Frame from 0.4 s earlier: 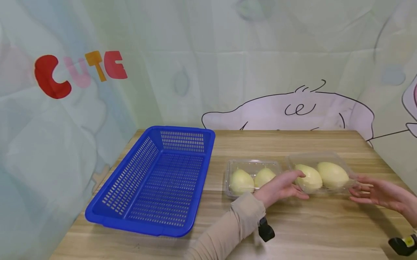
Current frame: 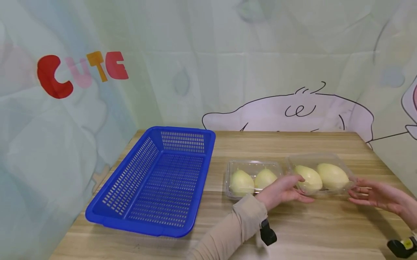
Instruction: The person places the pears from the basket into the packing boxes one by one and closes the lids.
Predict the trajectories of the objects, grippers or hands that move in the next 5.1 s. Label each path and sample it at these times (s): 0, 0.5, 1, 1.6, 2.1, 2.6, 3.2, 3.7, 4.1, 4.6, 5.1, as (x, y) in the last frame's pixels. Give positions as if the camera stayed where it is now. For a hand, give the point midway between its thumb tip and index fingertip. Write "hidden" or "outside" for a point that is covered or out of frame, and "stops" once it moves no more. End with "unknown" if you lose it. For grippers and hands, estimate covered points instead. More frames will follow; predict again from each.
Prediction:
left hand: (293, 180) (300, 184) (303, 187) (304, 190) (300, 186) (301, 187) (293, 186) (290, 188) (290, 188) (290, 187) (293, 183)

